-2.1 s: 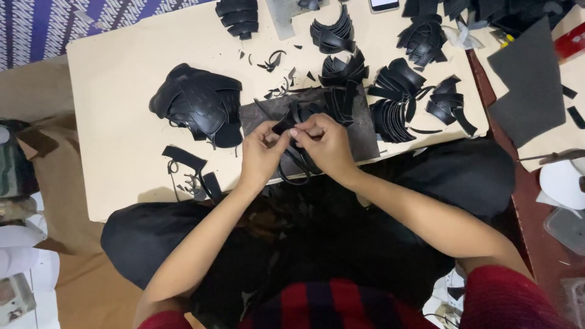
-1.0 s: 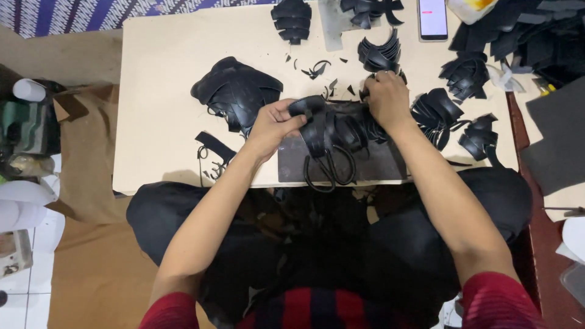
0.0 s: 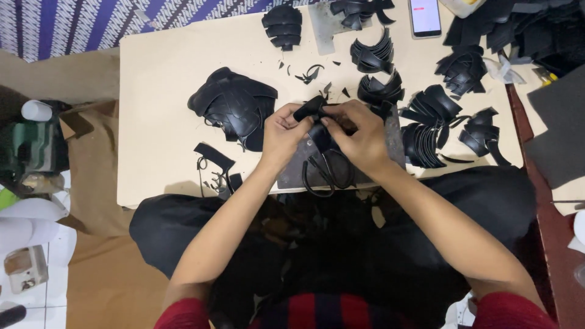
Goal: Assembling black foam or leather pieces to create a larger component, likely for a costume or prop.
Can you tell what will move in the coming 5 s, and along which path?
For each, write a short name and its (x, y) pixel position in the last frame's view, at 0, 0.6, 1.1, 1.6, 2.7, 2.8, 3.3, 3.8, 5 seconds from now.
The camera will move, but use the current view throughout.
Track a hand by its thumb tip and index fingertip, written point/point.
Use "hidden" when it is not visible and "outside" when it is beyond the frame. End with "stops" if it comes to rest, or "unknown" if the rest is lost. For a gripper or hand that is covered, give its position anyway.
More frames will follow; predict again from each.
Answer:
left hand: (314, 119)/(312, 113) (319, 123)/(318, 115) (317, 122)/(316, 113) (312, 118)/(312, 109) (320, 123)/(318, 113) (317, 123)/(316, 112) (318, 119)/(316, 111) (320, 124)/(320, 113) (321, 130)/(322, 117)
right hand: (324, 116)/(325, 107) (328, 117)/(332, 115) (324, 117)/(329, 109) (330, 113)/(328, 109) (333, 115)/(337, 107) (332, 114)/(330, 109) (330, 110)/(328, 104) (330, 120)/(331, 114) (326, 124)/(330, 116)

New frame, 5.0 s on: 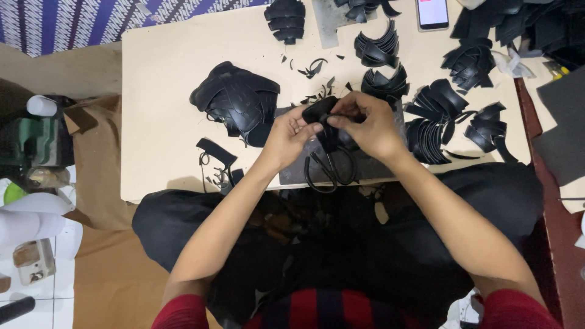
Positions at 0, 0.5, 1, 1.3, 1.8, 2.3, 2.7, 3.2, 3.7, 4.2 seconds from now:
left hand: (323, 126)/(324, 112) (324, 123)/(330, 109) (322, 116)/(324, 109) (316, 118)/(316, 114) (320, 116)/(319, 113) (317, 115)/(319, 113) (318, 117)/(315, 119) (317, 111)/(318, 105) (319, 114)/(322, 113) (317, 118)/(317, 112)
right hand: (328, 120)/(332, 112) (328, 113)/(330, 106) (325, 117)/(327, 113) (328, 115)/(332, 108) (324, 120)/(333, 114) (322, 118)/(334, 104) (329, 112)/(334, 110) (329, 112)/(333, 105) (341, 100)/(340, 96) (332, 109)/(333, 106)

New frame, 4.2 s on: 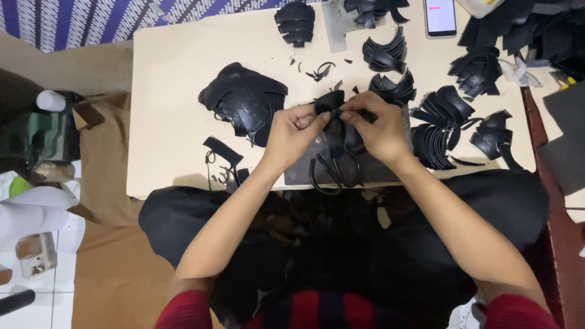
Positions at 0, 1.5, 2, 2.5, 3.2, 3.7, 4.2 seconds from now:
black leather piece with slotted central strap: (333, 119) (336, 127) (336, 123) (341, 116) (340, 126) (338, 121) (343, 112)
curved black leather strip: (360, 114) (358, 123) (363, 117) (367, 115) (356, 106) (354, 102) (350, 101)
left hand: (323, 120)/(323, 115) (328, 124)/(326, 134) (331, 114)/(317, 96) (335, 124)/(340, 111) (328, 123)/(327, 120) (326, 119)/(323, 115) (318, 115)/(317, 104)
right hand: (339, 111)/(340, 108) (339, 126)/(345, 116) (345, 122)/(353, 114) (350, 125)/(360, 115) (403, 78)/(362, 97) (344, 113)/(340, 109) (354, 105)/(356, 100)

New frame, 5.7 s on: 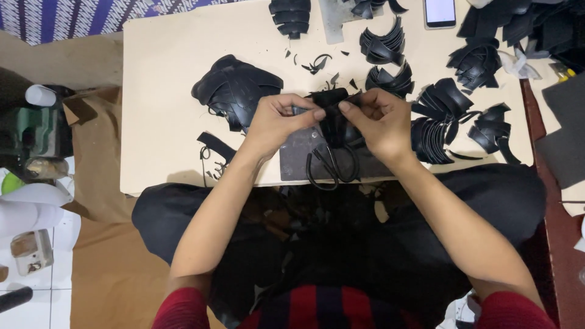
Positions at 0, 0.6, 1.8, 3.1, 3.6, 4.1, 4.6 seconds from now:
black leather piece with slotted central strap: (332, 115) (331, 119) (317, 139) (322, 122) (324, 119) (326, 125) (325, 126)
curved black leather strip: (329, 106) (329, 108) (312, 134) (327, 111) (323, 109) stops
left hand: (324, 114)/(319, 107) (318, 118)/(312, 112) (316, 119)/(321, 122) (320, 116)/(318, 114) (321, 116)/(315, 107) (322, 112)/(317, 112) (326, 123)/(320, 107)
right hand: (344, 104)/(354, 106) (349, 106)/(352, 105) (328, 127)/(340, 128) (338, 114)/(334, 105) (352, 105)/(337, 102) (340, 106)/(344, 109) (330, 117)/(337, 107)

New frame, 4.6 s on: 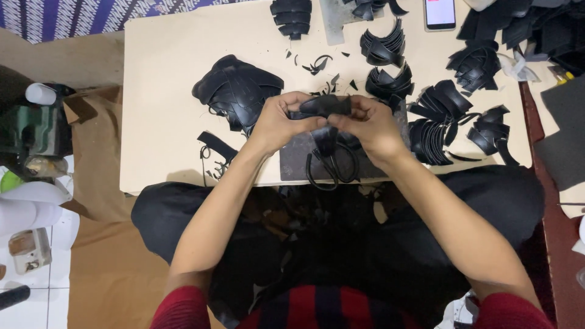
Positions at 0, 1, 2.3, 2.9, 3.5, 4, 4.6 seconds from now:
black leather piece with slotted central strap: (324, 125) (339, 127) (327, 98) (331, 97) (329, 103) stops
curved black leather strip: (323, 111) (340, 110) (321, 94) (321, 94) (323, 97) (321, 87) (321, 93)
left hand: (326, 123)/(320, 107) (335, 117)/(332, 116) (329, 106)/(329, 101) (326, 117)/(328, 122) (328, 119)/(321, 126) (319, 108)/(318, 101) (324, 114)/(323, 109)
right hand: (330, 117)/(337, 106) (342, 116)/(350, 100) (331, 120)/(344, 110) (335, 106)/(336, 109) (329, 114)/(331, 109) (350, 108)/(342, 109) (337, 107)/(338, 98)

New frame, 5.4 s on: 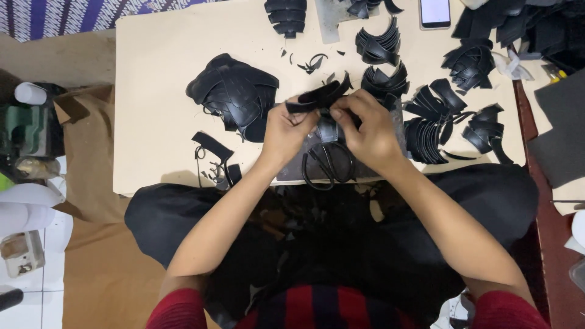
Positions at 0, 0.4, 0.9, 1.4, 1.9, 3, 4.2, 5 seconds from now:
black leather piece with slotted central strap: (323, 108) (328, 105) (323, 103) (327, 105) (325, 105) (325, 106) (325, 99) (331, 92)
curved black leather strip: (319, 99) (324, 99) (318, 93) (323, 96) (317, 98) (325, 99) (324, 84) (335, 79)
curved black leather strip: (350, 116) (358, 109) (349, 117) (351, 113) (351, 113) (348, 115) (344, 105) (345, 101)
left hand: (317, 114)/(318, 107) (325, 113)/(330, 109) (323, 109)/(326, 111) (316, 116)/(316, 121) (318, 116)/(313, 126) (314, 116)/(321, 123) (317, 108)/(312, 110) (316, 98)/(315, 91)
right hand: (333, 108)/(333, 108) (337, 107)/(345, 97) (326, 119)/(333, 107) (329, 115)/(333, 107) (337, 106)/(332, 104) (334, 118)/(342, 104) (342, 107)/(337, 107) (343, 98)/(344, 98)

